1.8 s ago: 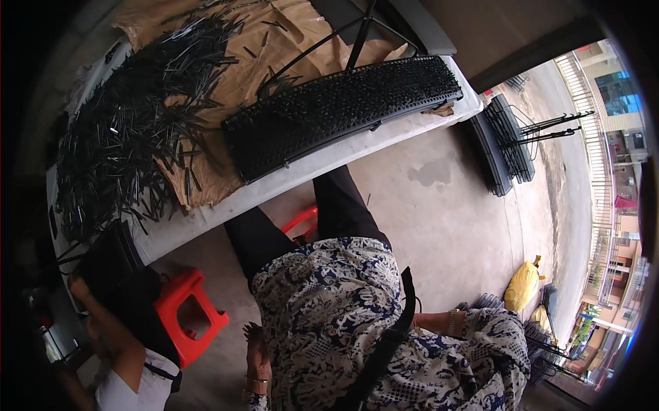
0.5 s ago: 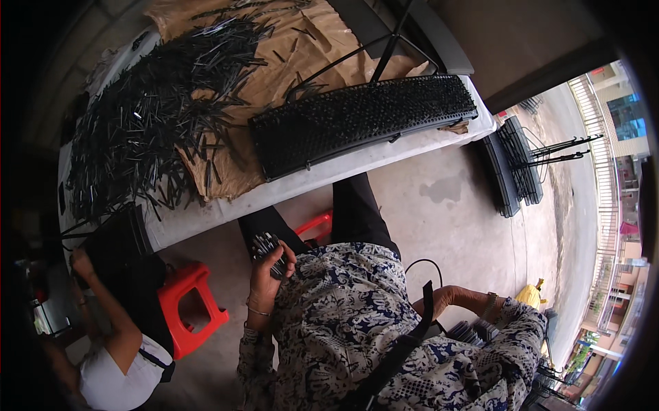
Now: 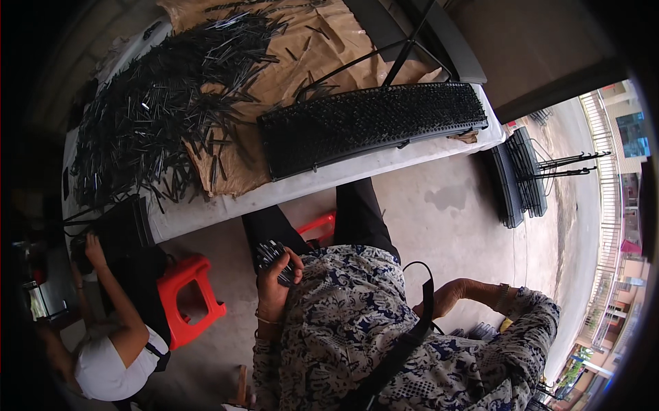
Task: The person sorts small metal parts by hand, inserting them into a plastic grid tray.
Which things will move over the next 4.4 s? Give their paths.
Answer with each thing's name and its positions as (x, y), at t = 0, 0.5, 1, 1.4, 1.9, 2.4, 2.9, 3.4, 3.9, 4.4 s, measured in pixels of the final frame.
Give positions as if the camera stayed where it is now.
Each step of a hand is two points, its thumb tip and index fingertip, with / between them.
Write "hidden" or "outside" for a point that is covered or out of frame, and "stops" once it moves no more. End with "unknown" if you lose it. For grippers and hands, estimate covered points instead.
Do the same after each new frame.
bundle of thin dark metal strips: (275, 259) (284, 262) (278, 275) (301, 230) (317, 217) (316, 205) (319, 201) (318, 195) (316, 189) (314, 188)
left hand: (283, 254)/(290, 254) (293, 258)/(301, 258) (288, 271)/(296, 270) (315, 223)/(322, 229) (336, 213)/(342, 213) (333, 195)/(339, 196) (335, 192)/(337, 201) (335, 185)/(336, 192) (330, 176)/(335, 174) (329, 178)/(333, 178)
right hand: (426, 324)/(427, 322) (424, 341)/(420, 336) (417, 303)/(416, 299) (415, 301)/(406, 293) (337, 202)/(336, 198) (345, 182)/(343, 181) (342, 118)/(343, 115) (330, 127)/(331, 118) (350, 139)/(350, 139) (344, 127)/(344, 124)

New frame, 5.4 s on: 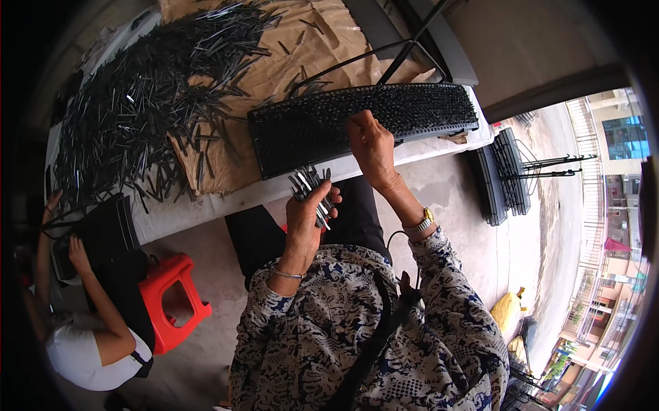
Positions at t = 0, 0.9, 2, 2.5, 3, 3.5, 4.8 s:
right hand: (352, 123)/(354, 123) (339, 162)/(335, 163) (346, 129)/(344, 127) (339, 146)/(341, 137) (358, 134)/(361, 132) (339, 160)/(342, 155) (334, 139)/(334, 133)

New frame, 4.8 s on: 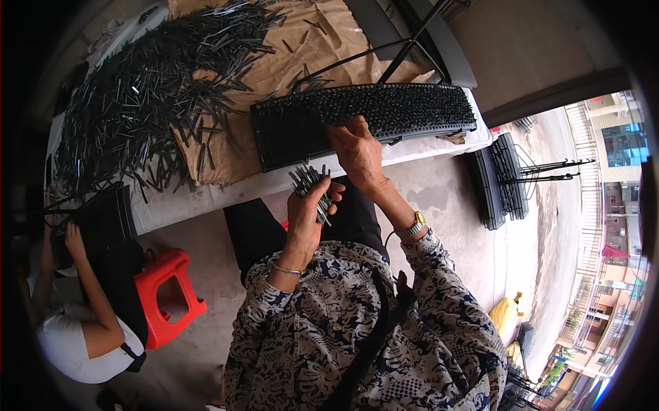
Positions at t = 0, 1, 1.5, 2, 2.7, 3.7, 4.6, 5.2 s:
bundle of thin dark metal strips: (310, 185) (308, 185) (308, 183) (305, 180) (301, 172) (300, 171) (294, 168) (293, 169)
left hand: (326, 178)/(330, 179) (324, 177)/(327, 177) (323, 174)/(326, 179) (321, 173)/(323, 178) (315, 163)/(317, 166) (316, 165)/(318, 168) (309, 164)/(309, 162) (308, 164)/(308, 162)
right hand: (336, 135)/(335, 128) (338, 148)/(339, 142) (345, 126)/(347, 124) (334, 127)/(334, 124) (338, 116)/(341, 114) (319, 152)/(318, 151) (309, 106)/(310, 102) (308, 101)/(311, 99)

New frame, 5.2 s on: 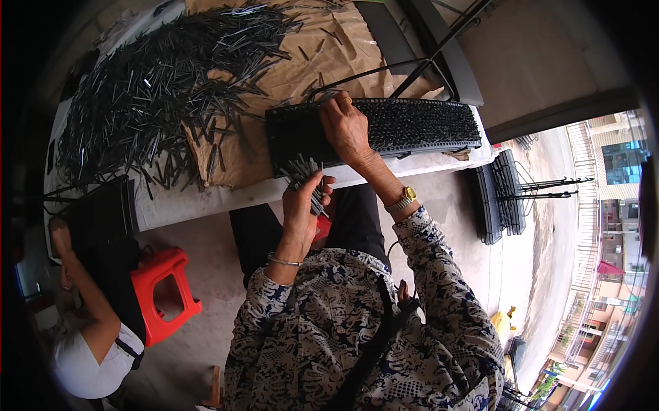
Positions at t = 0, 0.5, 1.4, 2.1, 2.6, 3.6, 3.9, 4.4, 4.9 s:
right hand: (322, 111)/(325, 108) (317, 111)/(322, 109) (316, 108)/(321, 106) (319, 159)/(321, 157) (337, 108)/(342, 106) (326, 117)/(327, 114) (324, 150)/(324, 147) (343, 126)/(344, 125) (329, 117)/(332, 111)

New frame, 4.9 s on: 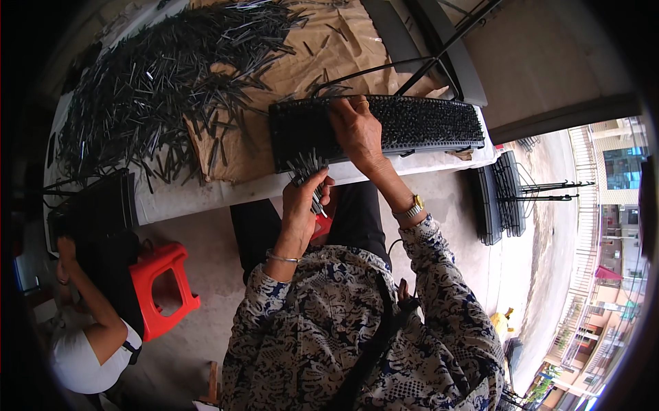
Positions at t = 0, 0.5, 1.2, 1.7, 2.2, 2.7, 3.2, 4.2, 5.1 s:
right hand: (333, 114)/(337, 107) (339, 124)/(336, 117) (331, 114)/(324, 106) (328, 118)/(334, 109) (339, 115)/(343, 109) (331, 146)/(333, 140) (350, 114)/(353, 112) (351, 116)/(355, 117) (325, 144)/(325, 143)

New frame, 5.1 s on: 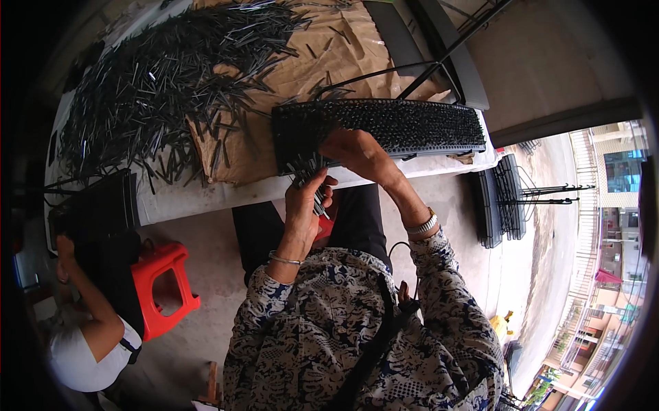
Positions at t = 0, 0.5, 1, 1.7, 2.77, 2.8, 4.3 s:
bundle of thin dark metal strips: (307, 175) (306, 174) (305, 174) (301, 173) (296, 171) stops
left hand: (324, 169)/(324, 170) (323, 169)/(323, 169) (319, 170)/(323, 167) (315, 167)/(318, 165) (310, 165)/(312, 169) (311, 165)/(313, 169) (304, 164)/(308, 163)
right hand: (328, 147)/(327, 146) (333, 105)/(339, 104) (324, 112)/(324, 107) (325, 116)/(328, 111) (323, 117)/(327, 111) (321, 127)/(324, 122) (322, 108)/(325, 105)

